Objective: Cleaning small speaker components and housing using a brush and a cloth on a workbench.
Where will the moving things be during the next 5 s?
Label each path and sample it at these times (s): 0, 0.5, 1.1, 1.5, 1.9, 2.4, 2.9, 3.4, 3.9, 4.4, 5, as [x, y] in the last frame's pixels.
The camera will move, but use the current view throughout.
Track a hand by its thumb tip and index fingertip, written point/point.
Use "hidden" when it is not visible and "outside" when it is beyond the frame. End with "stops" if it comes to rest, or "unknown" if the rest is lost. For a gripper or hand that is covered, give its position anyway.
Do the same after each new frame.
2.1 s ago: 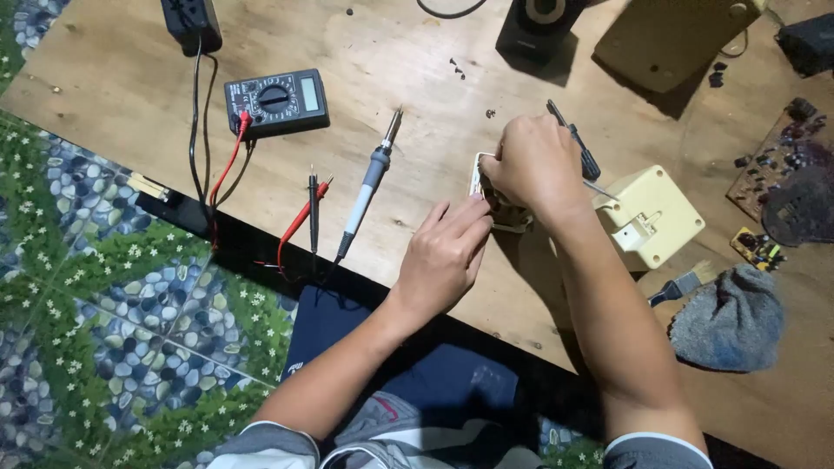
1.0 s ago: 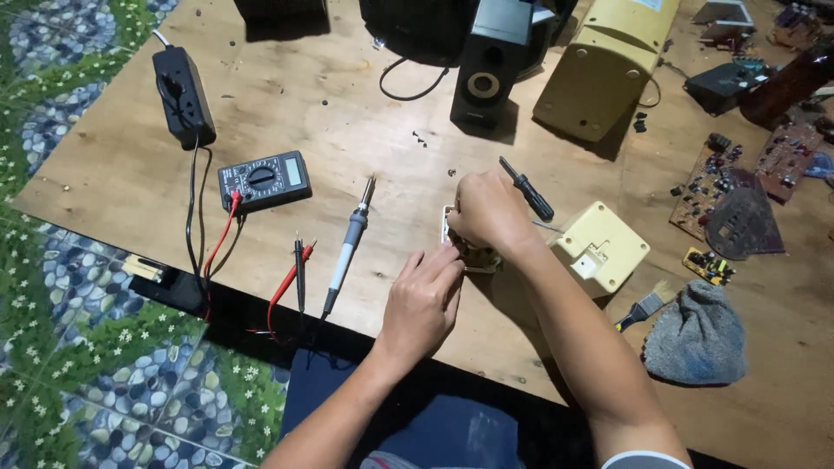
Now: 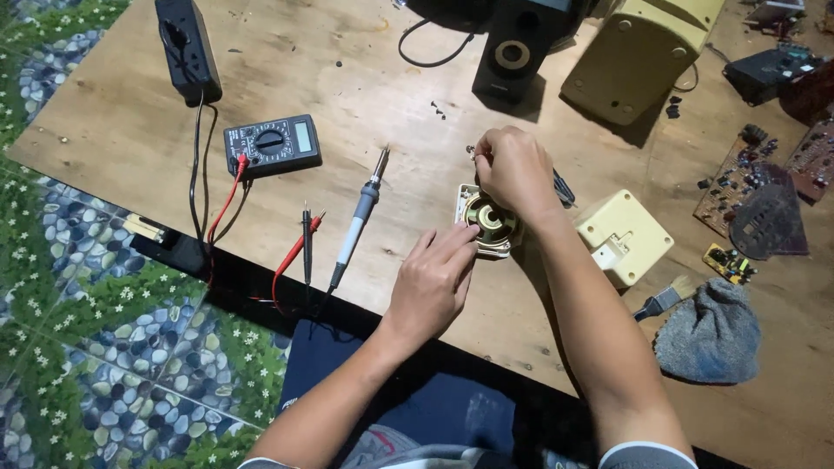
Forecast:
round brass speaker driver: [490, 218] [490, 218] [470, 238] [473, 238] [469, 234] [464, 235] stops
cream square speaker frame with round hole: [483, 223] [485, 223] [469, 241] stops
thin clear-handled screwdriver: hidden hidden [452, 206] [508, 169] [504, 169] [497, 174] [497, 176] [488, 189] [491, 194] stops
left hand: [472, 256]/[480, 246] [473, 258]/[481, 246] [474, 250]/[463, 211] [487, 268]/[471, 217] [490, 268]/[458, 206] stops
right hand: [483, 159]/[483, 159] [503, 165]/[501, 159] [475, 203]/[474, 204] [489, 163]/[493, 169] [493, 152]/[501, 155] [487, 162]/[495, 165] [488, 161]/[497, 164] [485, 170]/[501, 167] [493, 174]/[512, 169] [480, 156]/[522, 192] [515, 141]/[509, 173]

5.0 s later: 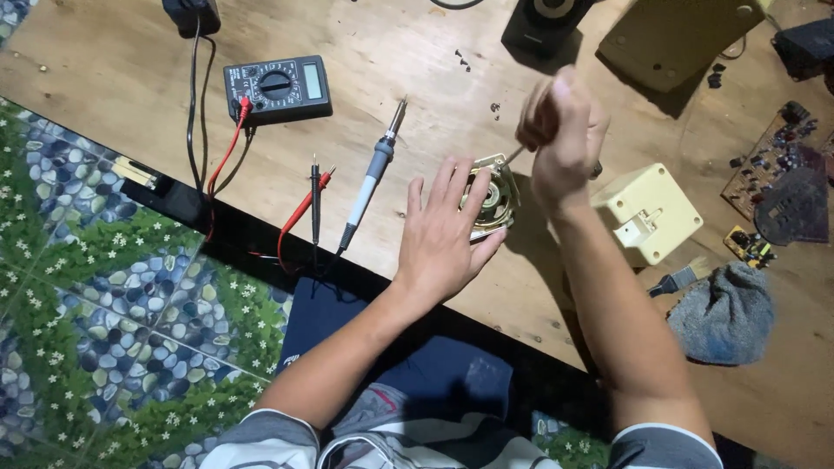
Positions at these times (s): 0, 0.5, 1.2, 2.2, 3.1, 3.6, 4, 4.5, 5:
round brass speaker driver: [493, 195] [492, 195] [492, 201] [492, 197] [489, 190] [491, 183] [490, 182] stops
cream square speaker frame with round hole: [491, 202] [490, 202] [490, 206] [492, 202] [489, 196] [490, 189] stops
thin clear-handled screwdriver: [519, 150] [520, 149] [511, 163] [515, 152] [518, 141] [516, 136] [520, 128] [520, 129] [513, 133]
left hand: [502, 231]/[484, 166] [504, 230]/[480, 168] [505, 235]/[482, 173] [500, 232]/[482, 167] [504, 226]/[480, 162] [507, 223]/[487, 158] [507, 221]/[485, 155] [507, 221]/[487, 153] [500, 213]/[480, 145]
right hand: [560, 84]/[546, 124] [596, 68]/[562, 113] [559, 83]/[564, 144] [577, 66]/[544, 106] [579, 49]/[549, 95] [582, 25]/[553, 104] [593, 19]/[548, 73] [590, 12]/[551, 82] [565, 34]/[550, 106]

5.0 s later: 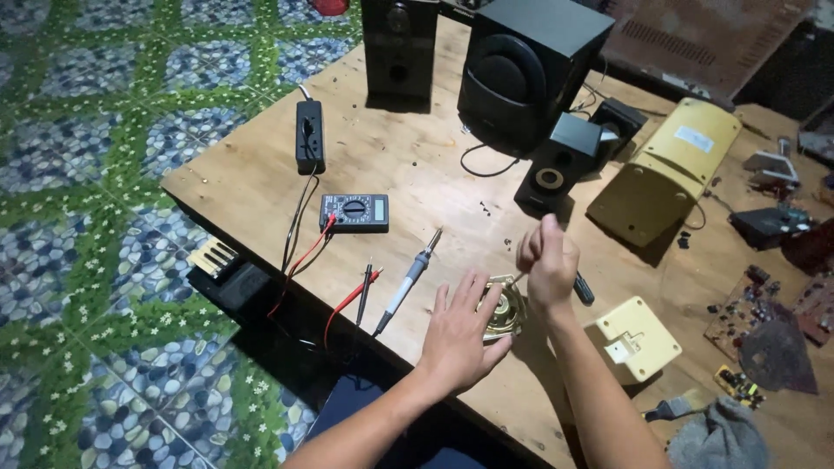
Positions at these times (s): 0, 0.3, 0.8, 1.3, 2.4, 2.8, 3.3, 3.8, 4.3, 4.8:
thin clear-handled screwdriver: [519, 276] [522, 274] [522, 271] [524, 275] [525, 276] [524, 278] [528, 270] [524, 275] [526, 268] [559, 292]
right hand: [552, 221]/[544, 261] [555, 220]/[536, 247] [534, 226]/[528, 249] [525, 262]/[537, 257] [529, 271]/[536, 257] [527, 272]/[537, 263] [528, 272]/[534, 257] [521, 259]/[547, 257] [523, 263]/[533, 258] [513, 271]/[525, 263]

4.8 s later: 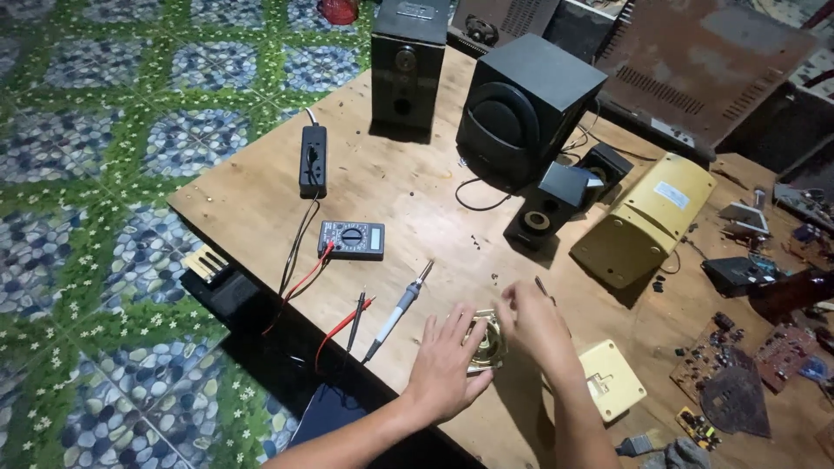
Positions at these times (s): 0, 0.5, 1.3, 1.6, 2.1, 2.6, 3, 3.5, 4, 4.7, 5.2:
thin clear-handled screwdriver: [540, 330] [572, 358] stops
right hand: [499, 307]/[511, 299] [496, 318]/[508, 325] stops

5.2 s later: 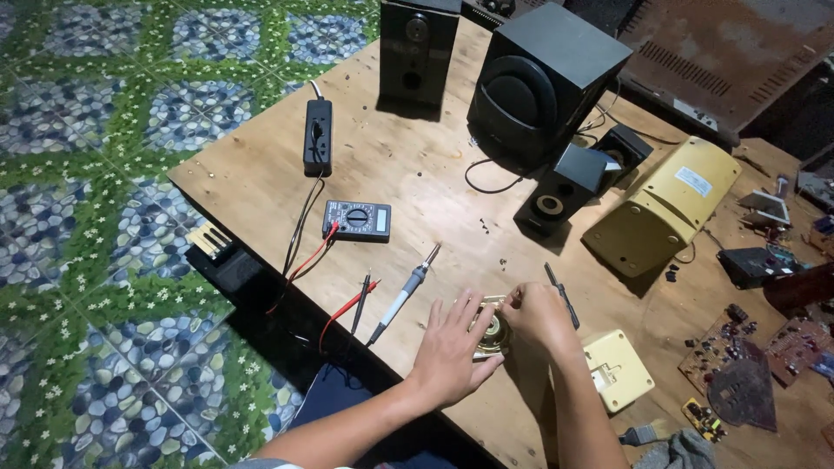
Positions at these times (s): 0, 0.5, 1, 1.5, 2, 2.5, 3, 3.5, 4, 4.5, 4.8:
round brass speaker driver: [493, 327] [493, 327] [492, 330] [490, 335] [490, 341] [484, 335] [484, 334] [489, 325] [519, 319] [508, 322] [514, 315]
cream square speaker frame with round hole: [491, 332] [492, 332] [491, 335] [488, 342] [488, 346] [481, 343] [476, 338] [466, 335] [434, 296] [424, 283] [458, 313]
left hand: [500, 357]/[488, 305] [501, 356]/[487, 305] [501, 358]/[487, 304] [500, 366]/[491, 313] [498, 374]/[491, 320] [493, 372]/[473, 304] [479, 372]/[469, 303] [482, 367]/[461, 308] [454, 332]/[427, 269] [447, 315]/[422, 259] [478, 349]/[453, 286]
right hand: [508, 308]/[514, 311] [507, 313]/[510, 311] [502, 319]/[504, 312] [505, 315]/[504, 310] [514, 285]/[510, 277] [492, 336]/[493, 313] [481, 350]/[493, 335] [495, 340]/[506, 327] [517, 332]/[534, 324] [508, 331]/[523, 324] [512, 328]/[525, 323]

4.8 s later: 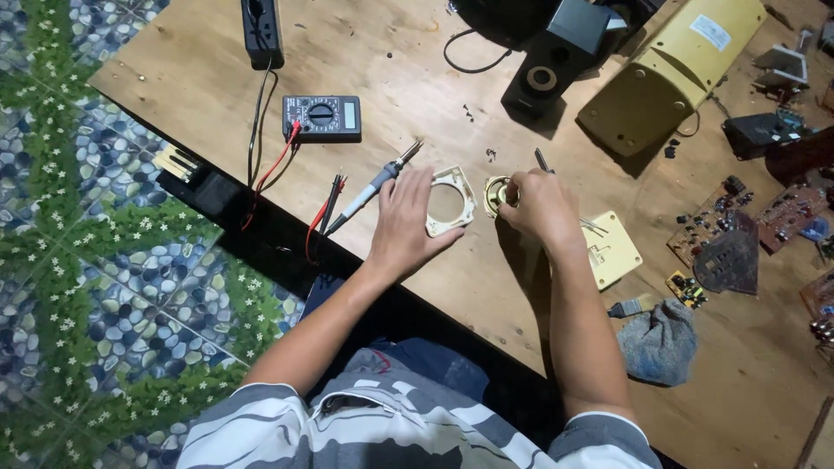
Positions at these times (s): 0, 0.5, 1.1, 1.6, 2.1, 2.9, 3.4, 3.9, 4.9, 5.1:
round brass speaker driver: [502, 195] [505, 195] [510, 198] [502, 215] [525, 244] [525, 244] [536, 252] [534, 264] [532, 274] [524, 290]
cream square speaker frame with round hole: [446, 202] [436, 188] [439, 180] stops
small brush with dark handle: [627, 307] [627, 307] [627, 307] [627, 307] [627, 307] [627, 307] [605, 337] [622, 301] [595, 298] [603, 296]
grey-blue cloth: [657, 344] [657, 344] [657, 344] [657, 344] [657, 344] [698, 340] [690, 346] stops
left hand: [465, 232]/[434, 168] [450, 216]/[425, 160] [456, 228]/[460, 191] [477, 258]/[474, 219] [500, 278]/[500, 240] [510, 279]/[519, 252] [511, 286]/[523, 244] [513, 298]/[525, 258] [513, 305]/[519, 272] [512, 298]/[517, 279]
right hand: [500, 209]/[514, 202] [516, 202]/[519, 193] [573, 183]/[566, 163] [514, 222]/[512, 202] [540, 218]/[531, 192] [663, 337]/[690, 324] [593, 347]/[596, 336] [606, 304]/[603, 296] [585, 290]/[570, 295] [598, 287]/[575, 291]

